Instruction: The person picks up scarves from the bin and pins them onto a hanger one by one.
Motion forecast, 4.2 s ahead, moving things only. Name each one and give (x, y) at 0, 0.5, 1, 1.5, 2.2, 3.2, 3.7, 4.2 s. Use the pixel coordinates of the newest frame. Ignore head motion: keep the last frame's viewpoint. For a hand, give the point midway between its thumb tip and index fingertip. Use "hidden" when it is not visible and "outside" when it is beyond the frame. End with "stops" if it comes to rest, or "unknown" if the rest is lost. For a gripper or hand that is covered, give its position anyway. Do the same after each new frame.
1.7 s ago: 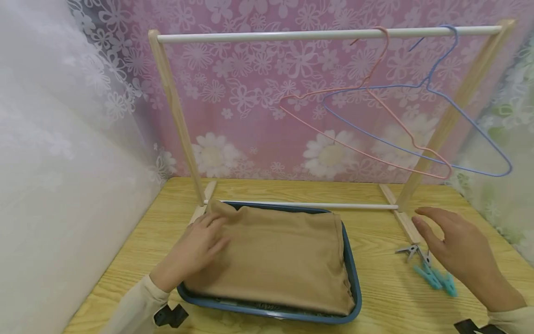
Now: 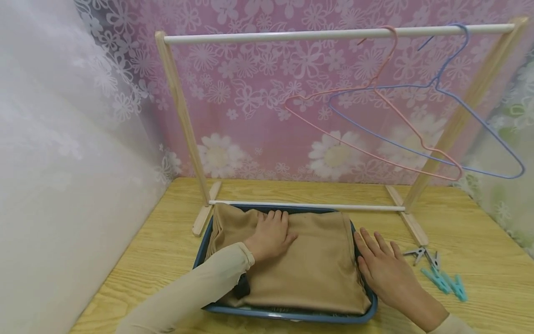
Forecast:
tan fringed scarf: (289, 262) (287, 262) (289, 263) (287, 260) (286, 252) (282, 242) (283, 242) (279, 244)
left hand: (298, 223) (300, 230) (300, 227) (300, 219) (299, 193) (292, 180) (293, 177) (294, 190)
right hand: (360, 246) (360, 246) (359, 246) (360, 247) (360, 246) (427, 190) (440, 139) (426, 150)

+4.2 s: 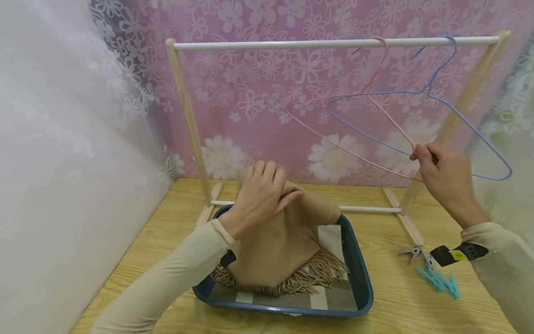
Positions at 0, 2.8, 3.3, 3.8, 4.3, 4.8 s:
tan fringed scarf: (280, 236) (298, 207) (295, 224) (322, 245) (321, 258) (317, 249)
pink wire hanger: (365, 121) (274, 167) (297, 158) (295, 171) (293, 184) (307, 170)
left hand: (294, 188) (328, 150) (323, 174) (326, 200) (318, 232) (321, 214)
right hand: (418, 152) (364, 223) (366, 219) unknown

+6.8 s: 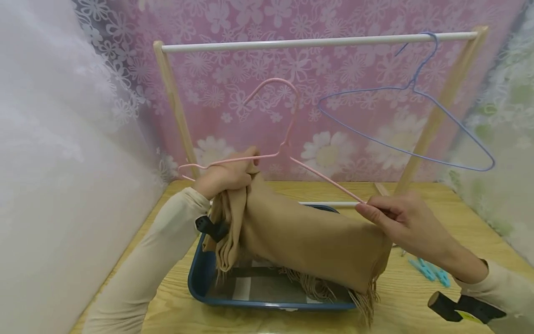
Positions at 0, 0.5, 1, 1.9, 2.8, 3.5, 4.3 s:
tan fringed scarf: (300, 239) (304, 255) (303, 250) (295, 227) (301, 234) (280, 206) (316, 195)
pink wire hanger: (282, 176) (296, 175) (304, 178) (281, 167) (293, 164) (284, 149) (334, 117)
left hand: (258, 175) (279, 224) (244, 205) (308, 181) unknown
right hand: (371, 216) (377, 212) (388, 213) (371, 211) (380, 195) (372, 177) (414, 160)

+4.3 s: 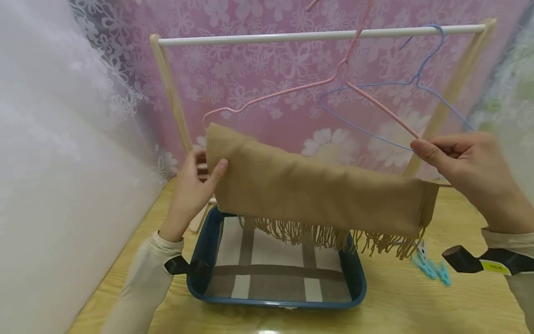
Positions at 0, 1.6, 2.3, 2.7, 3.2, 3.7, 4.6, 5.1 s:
tan fringed scarf: (317, 193) (322, 217) (316, 230) (320, 229) (305, 243) (298, 229) (320, 215) (336, 212)
pink wire hanger: (335, 113) (325, 143) (308, 156) (314, 155) (308, 169) (295, 142) (312, 142) (342, 138)
left hand: (231, 169) (278, 188) (278, 194) (288, 190) (271, 233) (320, 202) (292, 193) (233, 173)
right hand: (417, 158) (409, 182) (402, 185) (402, 181) (400, 187) (385, 177) (398, 173) (425, 169)

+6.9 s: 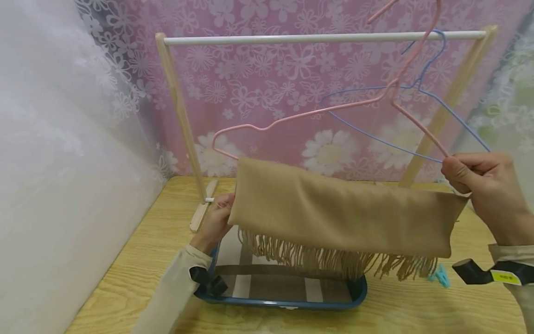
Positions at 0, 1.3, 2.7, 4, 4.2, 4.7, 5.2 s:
tan fringed scarf: (344, 217) (332, 216) (321, 219) (324, 230) (327, 229) (311, 230) (307, 203)
pink wire hanger: (380, 130) (315, 145) (324, 154) (325, 159) (325, 159) (310, 160) (299, 143)
left hand: (246, 204) (274, 200) unknown
right hand: (446, 169) (401, 170) (404, 179) (400, 182) (401, 182) (405, 183) (412, 264)

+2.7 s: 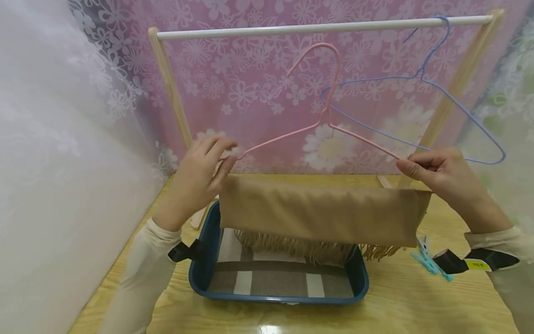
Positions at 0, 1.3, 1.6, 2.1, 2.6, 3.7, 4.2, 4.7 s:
tan fringed scarf: (321, 215) (324, 226) (327, 225) (311, 226) (307, 200) (323, 207) stops
pink wire hanger: (324, 148) (324, 154) (324, 154) (309, 155) (297, 138) (315, 139) stops
grey clothespin: hidden hidden hidden (410, 238) (410, 238) (418, 223) (404, 239) (453, 181)
right hand: (406, 174) (402, 176) (403, 176) (407, 177) (414, 259) (414, 217) (403, 237) (453, 179)

